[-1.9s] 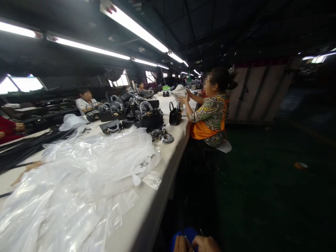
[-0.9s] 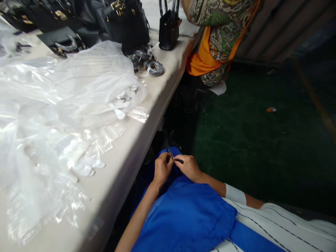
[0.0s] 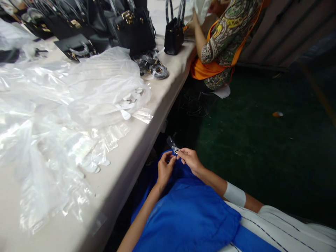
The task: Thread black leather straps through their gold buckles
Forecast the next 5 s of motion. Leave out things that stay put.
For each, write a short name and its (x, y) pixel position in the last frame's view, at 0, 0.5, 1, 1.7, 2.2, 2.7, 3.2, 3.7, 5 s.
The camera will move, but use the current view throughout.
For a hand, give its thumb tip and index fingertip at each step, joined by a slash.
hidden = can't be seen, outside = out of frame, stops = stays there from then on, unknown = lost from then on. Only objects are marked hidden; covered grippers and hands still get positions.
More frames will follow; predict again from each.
black leather strap with gold clasps: (177, 152) (175, 157) (179, 157) (171, 155) (177, 135) (190, 60) (199, 88) (216, 42) (209, 70)
clear plastic sleeve: (172, 144) (171, 145) (172, 146) (167, 144) (178, 148) (178, 118) (197, 107) (213, 94) (207, 104)
left hand: (175, 157)/(173, 153) (170, 155)/(172, 159) (175, 158)/(176, 164) (153, 148)/(155, 151) (170, 138)/(170, 143) (174, 59)/(172, 64) (192, 67)/(191, 70) (204, 6)/(202, 13) (208, 12)/(205, 24)
right hand: (177, 151)/(177, 154) (175, 161)/(175, 164) (180, 157)/(181, 164) (186, 164)/(185, 168) (188, 137)/(187, 137) (222, 55)/(197, 58) (203, 55)/(198, 55) outside outside

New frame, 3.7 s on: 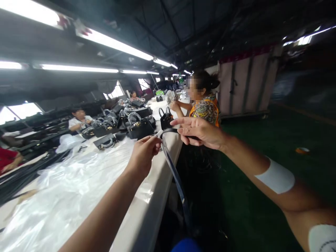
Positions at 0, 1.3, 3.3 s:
black leather strap with gold clasps: (168, 155) (165, 173) hidden
clear plastic sleeve: (177, 182) (170, 196) hidden
left hand: (160, 142)/(159, 145) (159, 149)/(158, 155) unknown
right hand: (180, 133)/(174, 128) (167, 142)/(162, 133) unknown

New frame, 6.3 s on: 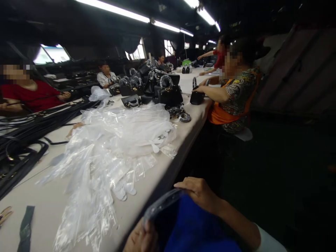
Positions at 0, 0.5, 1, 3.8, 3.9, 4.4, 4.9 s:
black leather strap with gold clasps: (164, 202) (147, 179) (160, 179) (130, 174) (133, 169) (172, 184) (177, 200)
clear plastic sleeve: (164, 202) (147, 179) (160, 179) (130, 174) (133, 169) (172, 184) (177, 200)
right hand: (182, 186)/(174, 183) (211, 166)/(206, 162) (198, 194)/(193, 177) (160, 214)/(155, 193) (162, 205)/(157, 197) (179, 208)/(178, 205) (177, 186)/(180, 192)

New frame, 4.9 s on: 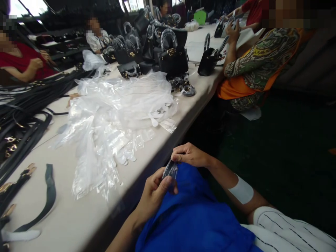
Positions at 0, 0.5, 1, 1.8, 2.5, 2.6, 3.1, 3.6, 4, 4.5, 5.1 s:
black leather strap with gold clasps: (170, 170) (149, 148) (156, 164) (156, 169) (160, 180) (160, 188) (141, 171) (135, 156) (151, 167) (159, 189) (164, 187)
clear plastic sleeve: (170, 170) (149, 148) (156, 164) (156, 169) (160, 180) (160, 188) (141, 171) (135, 156) (151, 167) (159, 189) (164, 187)
left hand: (171, 177)/(175, 182) (146, 152)/(154, 142) (157, 168)/(160, 165) (142, 173)/(164, 168) (168, 192)/(163, 189) (170, 201)/(164, 200) (127, 175)/(146, 168) (138, 156)/(140, 146) (157, 174)/(157, 166) (154, 190)/(168, 194) (160, 185)/(171, 200)
right hand: (172, 158)/(175, 163) (163, 160)/(158, 157) (171, 171)/(172, 168) (168, 162)/(163, 164) unknown

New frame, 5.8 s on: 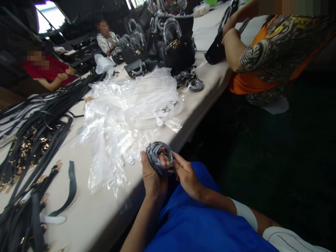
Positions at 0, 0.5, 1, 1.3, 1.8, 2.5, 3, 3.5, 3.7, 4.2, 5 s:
black leather strap with gold clasps: (160, 157) (154, 161) (157, 163) (152, 169) (149, 168) (146, 190) (133, 196) (116, 214) (111, 219) (96, 222) (98, 203)
clear plastic sleeve: (160, 157) (154, 161) (157, 163) (152, 169) (149, 168) (146, 190) (133, 196) (119, 216) (114, 220) (99, 222) (100, 205)
white tie strip: hidden hidden hidden hidden hidden hidden hidden hidden (127, 156) (123, 147) (131, 152)
left hand: (142, 152)/(164, 150) (137, 165)/(159, 167) (145, 169)/(155, 165) (157, 171)/(149, 158) (143, 164)/(145, 165) (134, 182)/(150, 196) (120, 187)/(138, 194) (107, 219)/(125, 220) (100, 230)/(120, 225) (86, 231)/(107, 229) (93, 209)/(109, 213)
right hand: (172, 159)/(164, 152) (163, 158)/(160, 159) (159, 160)/(158, 147) (159, 161)/(149, 148) (151, 163)/(146, 150) (154, 179)/(136, 177) (141, 182)/(122, 184) (126, 165)/(125, 162) (126, 160)/(129, 156) (123, 146)/(127, 147) (138, 138)/(143, 135)

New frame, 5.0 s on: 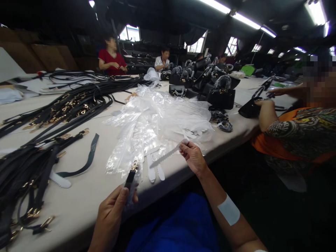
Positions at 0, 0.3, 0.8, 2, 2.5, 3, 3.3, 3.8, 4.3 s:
black leather strap with gold clasps: (131, 184) (149, 174) (173, 181) (181, 183) (177, 180) (175, 179) (168, 176) (159, 162) (154, 153)
clear plastic sleeve: (132, 188) (149, 177) (173, 181) (181, 183) (177, 180) (175, 179) (168, 176) (159, 162) (154, 153)
white tie strip: (168, 154) (179, 202) (192, 209) (173, 180) (172, 177) (182, 197) (174, 184) (170, 173) (158, 153)
left hand: (128, 187)/(134, 200) (146, 182)/(149, 190) (179, 199)/(177, 189) (178, 193)/(166, 168) (178, 189)/(174, 180) unknown
right hand: (180, 146)/(183, 145) (180, 182)/(185, 182) (179, 186)/(174, 189) (180, 188)/(180, 190) (177, 184)/(179, 189) (176, 184)/(178, 186) (177, 184)/(176, 180) (168, 174)/(164, 166) (157, 156)/(154, 157)

